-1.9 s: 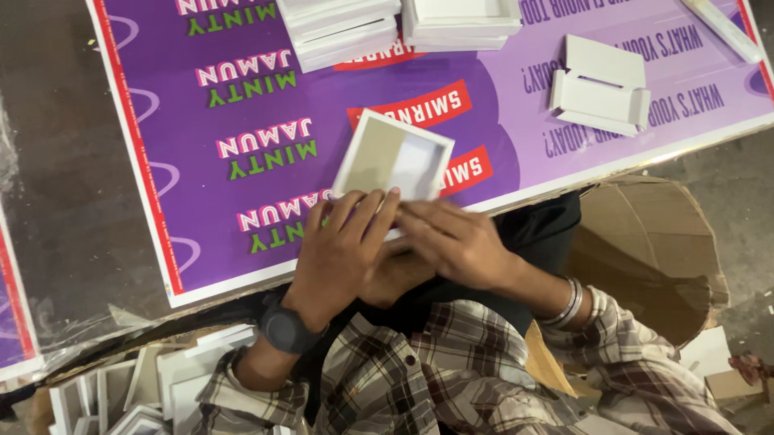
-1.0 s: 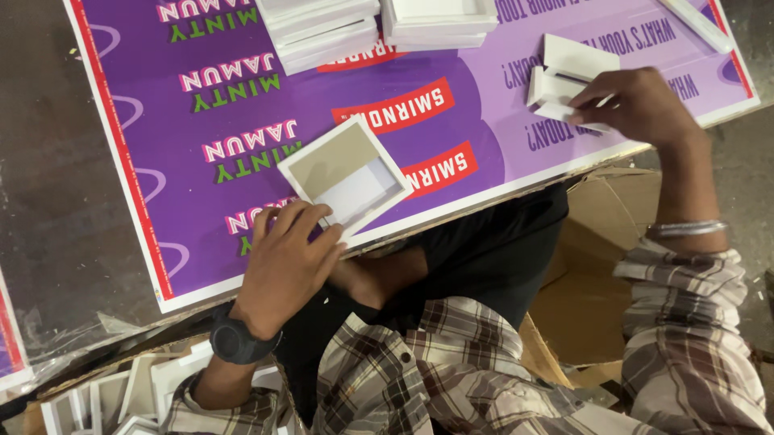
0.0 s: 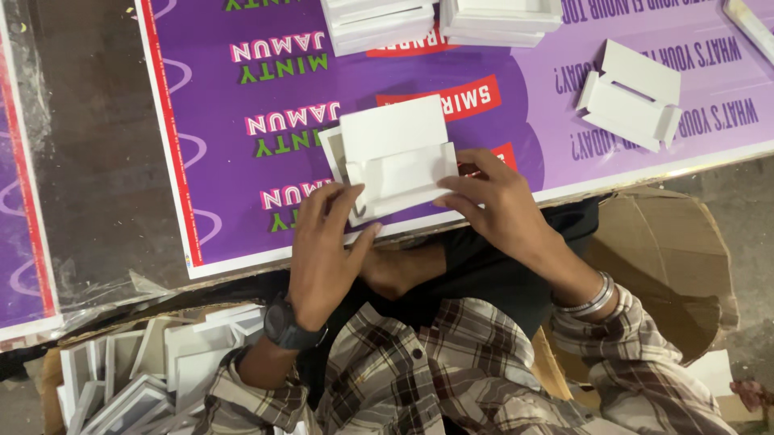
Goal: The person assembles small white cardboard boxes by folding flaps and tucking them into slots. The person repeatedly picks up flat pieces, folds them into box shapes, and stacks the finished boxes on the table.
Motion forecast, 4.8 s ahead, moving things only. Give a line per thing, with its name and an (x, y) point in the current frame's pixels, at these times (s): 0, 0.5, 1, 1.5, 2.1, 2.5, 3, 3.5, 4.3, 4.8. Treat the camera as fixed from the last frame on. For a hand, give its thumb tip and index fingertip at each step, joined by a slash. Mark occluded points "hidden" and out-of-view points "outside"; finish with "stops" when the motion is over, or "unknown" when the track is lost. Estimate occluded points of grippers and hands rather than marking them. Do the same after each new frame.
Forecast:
shallow white cardboard tray: (334, 151) (376, 173) (375, 170) (375, 171) (368, 167) (377, 168) (377, 169) (375, 166) (548, 8) outside
white slotted card insert: (397, 157) (376, 168) (375, 166) (375, 167) (367, 164) (376, 165) (377, 166) (375, 163) (548, 4) outside
left hand: (377, 230)/(358, 188) (371, 234)/(358, 213) (369, 232)/(364, 212) (354, 234)/(364, 217) (357, 231)/(366, 210) (354, 231)/(364, 206) (350, 235)/(360, 204) (354, 232)/(363, 206) (238, 311)/(235, 318) (271, 367)/(242, 342)
right hand: (443, 203)/(441, 179) (428, 218)/(427, 192) (436, 213)/(424, 195) (421, 212)/(418, 186) (401, 181)/(395, 171) (423, 218)/(419, 173) (421, 219)/(418, 170) (411, 214)/(415, 158) (564, 50)/(573, 30) (558, 41)/outside

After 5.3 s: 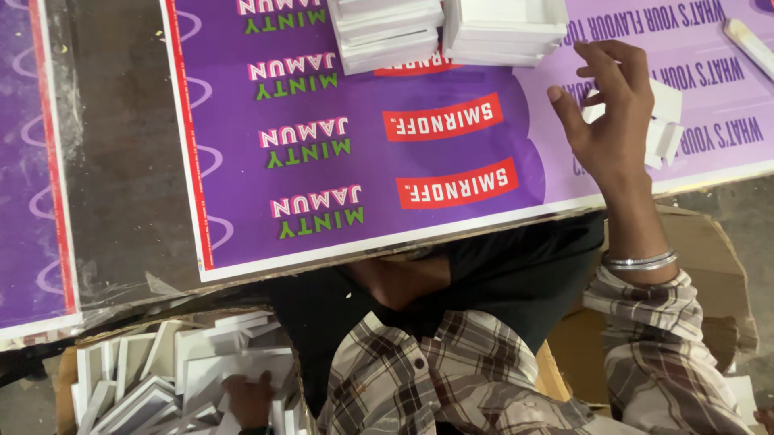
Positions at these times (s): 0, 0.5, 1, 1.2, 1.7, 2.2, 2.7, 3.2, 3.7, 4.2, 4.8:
shallow white cardboard tray: (224, 381) (198, 377) (403, 164) (402, 165) (403, 166) (363, 152) (363, 152) (404, 168) stops
white slotted card insert: (659, 118) (659, 118) (659, 118) (638, 111) (637, 110) (417, 163) (424, 155) (401, 153) (401, 161) (402, 161) (399, 168)
left hand: (273, 347)/(236, 349) (205, 380)/(195, 365) (401, 216)/(422, 194) (404, 224)/(411, 202) (397, 230)/(402, 202) (398, 234)/(371, 178) (400, 225)/(392, 189) (390, 228)/(379, 205) (392, 226)/(381, 206) (398, 228)/(385, 213) (399, 222)/(386, 207)
right hand: (557, 92)/(579, 53) (551, 110)/(564, 82) (509, 200)/(510, 169) (613, 157)/(633, 122) (641, 134)/(648, 128) (437, 221)/(429, 197) (461, 215)/(466, 189) (443, 216)/(448, 190) (443, 218)/(440, 201) (434, 226)/(432, 196) (404, 168)/(382, 123)

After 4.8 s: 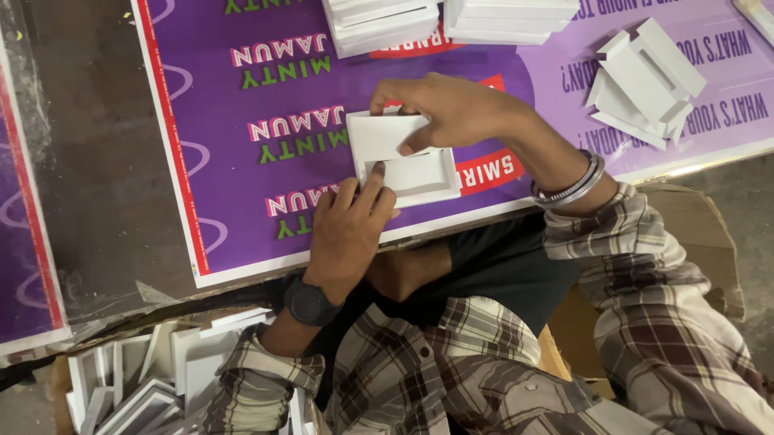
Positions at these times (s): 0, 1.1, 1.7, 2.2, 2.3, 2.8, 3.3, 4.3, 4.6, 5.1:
shallow white cardboard tray: (403, 160) (402, 156) (444, 170) outside outside outside stops
white slotted card insert: (400, 158) (403, 153) (445, 168) outside outside outside stops
shallow white cardboard tray: hidden hidden hidden hidden hidden hidden (342, 254) (406, 174) (413, 173) (413, 173)
white slotted card insert: (652, 70) (652, 70) (652, 70) (652, 70) (652, 70) (652, 70) (652, 70) (640, 61) (542, 97) (438, 166)
left hand: (397, 212)/(384, 196) (390, 215)/(380, 200) (390, 253)/(394, 222) (253, 329)/(241, 328) (268, 344)/(251, 338) (291, 364)/(274, 347) (282, 277)/(281, 235) (383, 237)/(386, 215) (393, 239)/(366, 178) (409, 248)/(378, 188)
right hand: (402, 155)/(376, 107) (429, 217)/(441, 186) (483, 202)/(485, 191) (558, 19)/outside (552, 26)/outside (600, 39)/(621, 8) (470, 212)/(461, 154) (633, 101)/(643, 91) (586, 155)/(579, 151) (466, 223)/(480, 159)

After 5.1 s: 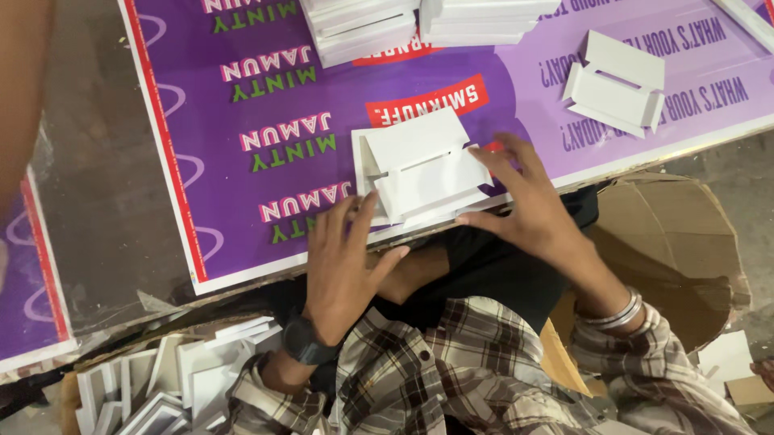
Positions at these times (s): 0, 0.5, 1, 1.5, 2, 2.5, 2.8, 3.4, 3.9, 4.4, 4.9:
shallow white cardboard tray: (364, 163) (407, 178) (404, 182) (399, 183) (398, 182) (410, 179) (552, 9) outside hidden hidden hidden
white slotted card insert: (426, 167) (406, 172) (402, 176) (399, 177) (397, 176) (410, 176) (553, 4) hidden hidden hidden hidden
shallow white cardboard tray: hidden hidden hidden hidden hidden hidden hidden hidden (233, 391) (406, 193) (398, 187)
left hand: (403, 250)/(369, 192) (391, 231)/(382, 202) (383, 230)/(371, 209) (378, 232)/(373, 212) (382, 234)/(379, 220) (385, 258)/(370, 224) (250, 316)/(247, 318) (285, 381)/(235, 368) (240, 377)/(223, 343) (380, 246)/(386, 228) (391, 241)/(400, 216)
right hand: (458, 222)/(468, 159) (446, 229)/(449, 209) (449, 225)/(444, 204) (454, 227)/(440, 209) (434, 226)/(433, 201) (459, 206)/(458, 190) (583, 53)/(580, 44) (574, 20)/outside (578, 64)/(588, 44) (463, 212)/(434, 185) (509, 158)/(494, 136)

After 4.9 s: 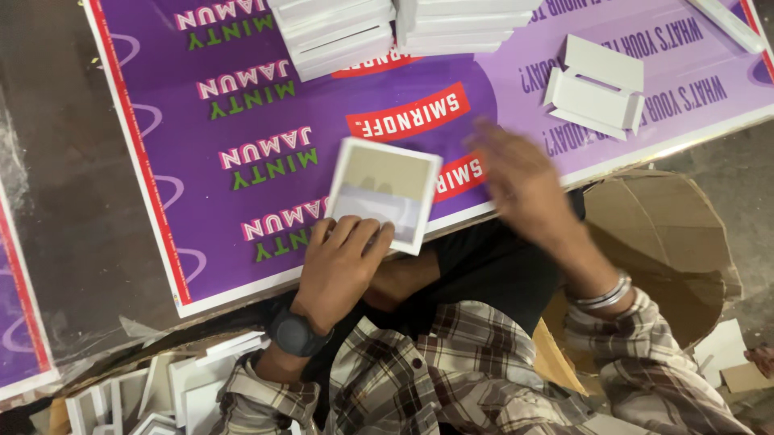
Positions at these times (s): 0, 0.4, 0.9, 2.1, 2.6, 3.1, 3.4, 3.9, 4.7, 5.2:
shallow white cardboard tray: (383, 196) (352, 192) (316, 182) (356, 195) (354, 193) (356, 190) (354, 190) (354, 192) (362, 195) (364, 196)
white slotted card insert: (596, 86) (595, 80) (369, 207) (316, 199) (318, 197) (317, 199) (316, 191) (319, 192) (322, 208) (320, 208)
left hand: (378, 250)/(386, 225) (389, 239)/(393, 211) (381, 263)/(314, 192) (354, 254)/(343, 237) (348, 258)/(346, 236) (349, 254)/(348, 234) (343, 258)/(348, 238) (357, 256)/(351, 238) (345, 259)/(356, 223) (347, 258)/(358, 224)
right hand: (493, 162)/(477, 141) (589, 112)/(591, 103) (410, 250)/(397, 218) (421, 220)/(408, 202) (423, 226)/(408, 207) (398, 221)/(386, 169) (408, 237)/(403, 201) (411, 228)/(406, 210) (375, 199)/(353, 160) (355, 165)/(356, 123)

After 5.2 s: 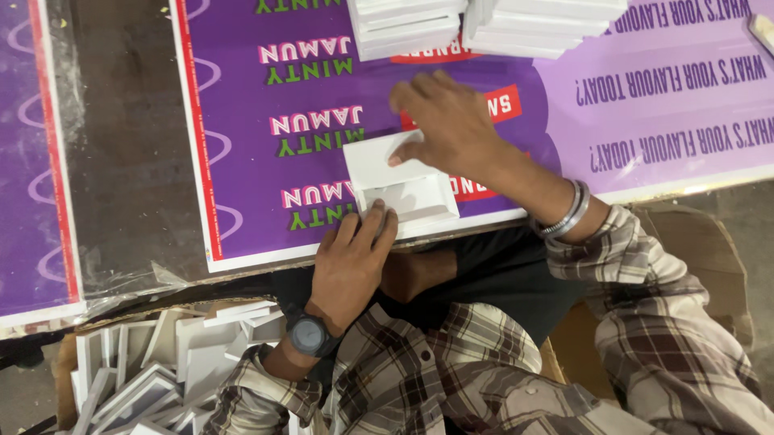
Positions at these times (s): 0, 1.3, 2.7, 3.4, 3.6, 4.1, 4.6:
shallow white cardboard tray: hidden hidden hidden (409, 204) (409, 167) (399, 182) (432, 151)
left hand: (373, 244)/(390, 212) (369, 257)/(372, 221) (242, 357)/(226, 373) (357, 204)/(347, 178) (392, 228)/(384, 187) (332, 220)/(363, 185) (11, 178)/outside
right hand: (395, 153)/(404, 112) (454, 227)/(454, 202) (662, 59)/(682, 30) (478, 218)/(472, 201) (467, 213)/(448, 198) (442, 250)/(426, 216) (453, 198)/(460, 180)

